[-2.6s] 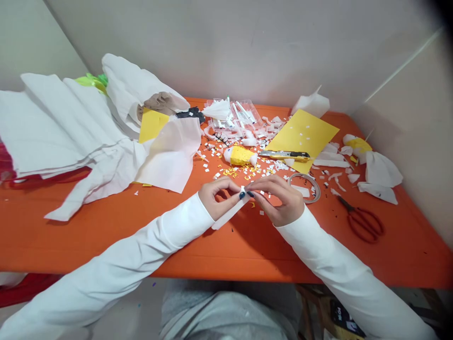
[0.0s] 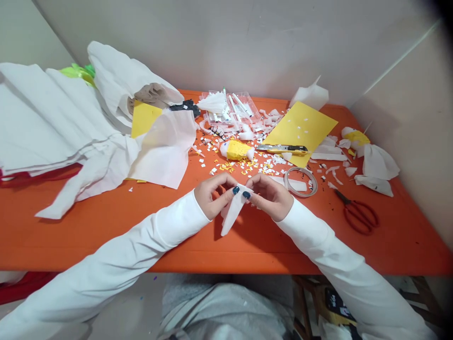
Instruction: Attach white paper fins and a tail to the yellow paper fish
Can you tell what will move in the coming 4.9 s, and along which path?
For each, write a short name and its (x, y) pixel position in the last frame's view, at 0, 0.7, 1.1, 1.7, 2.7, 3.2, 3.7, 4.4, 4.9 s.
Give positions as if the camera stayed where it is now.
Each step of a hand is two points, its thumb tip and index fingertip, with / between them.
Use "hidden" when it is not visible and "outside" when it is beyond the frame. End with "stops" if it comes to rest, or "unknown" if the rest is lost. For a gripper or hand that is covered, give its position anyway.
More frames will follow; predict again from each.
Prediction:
pleated white paper strip: (233, 210) (228, 209) (230, 210) (230, 213) (225, 213) (228, 216) (247, 217) (240, 214) (232, 208)
left hand: (239, 190)/(238, 193) (236, 190)/(238, 186) (238, 191)/(239, 191) (242, 193)/(236, 195) (246, 197)/(237, 199) (243, 195)/(236, 199) (246, 194)/(234, 193) (244, 195)/(235, 194) (235, 191)/(237, 187)

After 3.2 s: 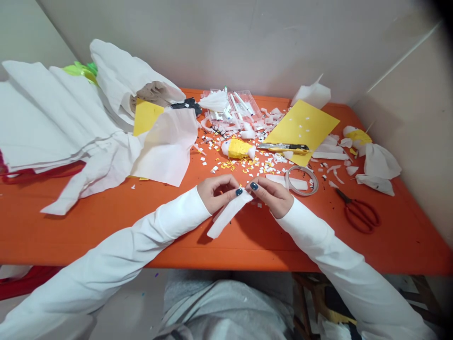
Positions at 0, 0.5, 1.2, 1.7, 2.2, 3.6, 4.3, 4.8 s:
pleated white paper strip: (229, 213) (248, 214) (242, 212) (233, 206) (232, 207) (233, 208) (235, 195) (234, 163)
left hand: (245, 193)/(237, 197) (248, 192)/(236, 191) (245, 193)/(237, 192) (236, 189)/(239, 185) (237, 190)/(243, 184) (242, 186)/(237, 189) (246, 201)/(240, 195) (247, 192)/(238, 185)
right hand: (250, 188)/(249, 195) (246, 187)/(248, 189) (247, 191)/(247, 190) (247, 189)/(248, 190) (247, 191)/(247, 191) (246, 193)/(245, 194) (253, 183)/(254, 183) (248, 185)/(250, 186)

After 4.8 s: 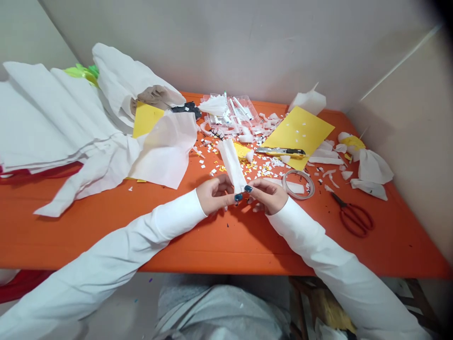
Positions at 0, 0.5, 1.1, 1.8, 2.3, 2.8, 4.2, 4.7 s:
pleated white paper strip: (232, 166) (237, 167) (250, 172) (250, 175) (245, 173) (234, 179) (236, 186) (238, 188)
left hand: (245, 195)/(236, 188) (241, 192)/(233, 194) (242, 196)/(236, 195) (242, 198)/(237, 198) (242, 198)/(235, 198) (241, 199)/(235, 200) (242, 203)/(236, 206) (243, 205)/(236, 207)
right hand: (245, 188)/(247, 190) (243, 193)/(245, 194) (242, 196)/(246, 195) (244, 193)/(245, 196) (252, 190)/(260, 184) (247, 198)/(242, 196) (247, 198)/(244, 201) (248, 199)/(246, 199)

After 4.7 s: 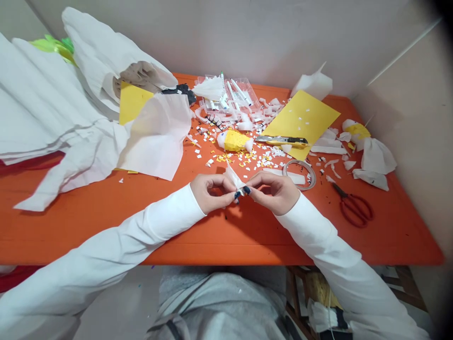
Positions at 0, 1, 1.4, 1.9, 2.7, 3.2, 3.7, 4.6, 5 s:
pleated white paper strip: (236, 179) (245, 161) (247, 163) (261, 161) (253, 171) (261, 173) (260, 173) (238, 179) (238, 177)
left hand: (241, 197)/(233, 199) (236, 188)/(226, 189) (237, 192)/(231, 192) (237, 201)/(238, 192) (246, 194)/(237, 198) (237, 191)/(231, 196) (229, 183)/(227, 186) (229, 182)/(224, 182) (233, 180)/(227, 179)
right hand: (246, 191)/(244, 191) (277, 171)/(267, 167) (264, 174)/(251, 171) (252, 180)/(252, 179) (246, 184)/(249, 182) (240, 191)/(244, 195) (255, 175)/(249, 165) (233, 188)/(232, 175) (239, 174)/(237, 175)

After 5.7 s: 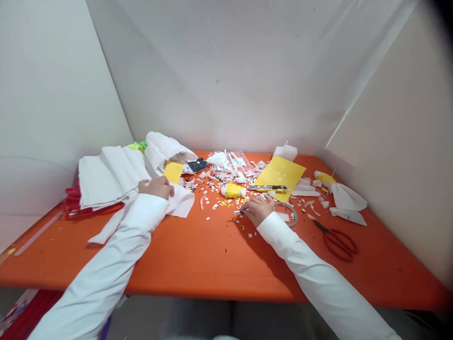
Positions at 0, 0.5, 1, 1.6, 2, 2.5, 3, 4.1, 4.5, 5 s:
pleated white paper strip: (240, 212) (259, 195) (248, 207) (249, 198) (240, 205) (234, 212) (238, 214) (236, 214) (248, 212) (238, 215)
yellow paper fish: (234, 191) (234, 191) (221, 206) (219, 206) (216, 206) (217, 217) (218, 218) (219, 218) stops
thin translucent white paper sheet: (179, 200) (170, 197) (180, 192) stops
left hand: (166, 191)/(169, 195) (224, 197)/(225, 181) (219, 214)/(222, 191) (217, 213)/(221, 195) (212, 214)/(216, 194) (218, 227)/(221, 204) (224, 220)/(224, 206) (230, 214)/(229, 215) (228, 212)/(228, 214) (231, 222)/(229, 210)
right hand: (243, 210)/(242, 212) (260, 192)/(260, 194) (247, 204)/(248, 206) (251, 199)/(250, 200) (244, 202)/(242, 205) (238, 208)/(237, 209) (239, 216)/(238, 211) (237, 216)/(238, 211) (252, 216)/(248, 201) (238, 214)/(239, 215)

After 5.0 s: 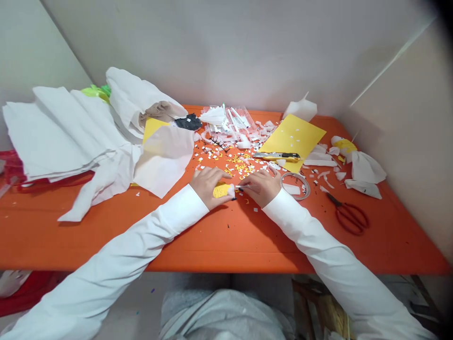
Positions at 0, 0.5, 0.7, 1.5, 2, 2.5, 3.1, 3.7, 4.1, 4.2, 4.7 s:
left hand: (232, 195)/(229, 181) (230, 194)/(230, 184) (230, 193)/(230, 183) (228, 190)/(230, 172) (231, 195)/(232, 180) (230, 189)/(231, 187) (232, 188)/(230, 188) (232, 189)/(231, 188) (230, 189)/(231, 188) (230, 189)/(231, 188) (230, 192)/(229, 192)
right hand: (241, 187)/(242, 187) (240, 187)/(242, 187) (241, 186)/(244, 186) (247, 180)/(249, 182) (242, 185)/(242, 186) stops

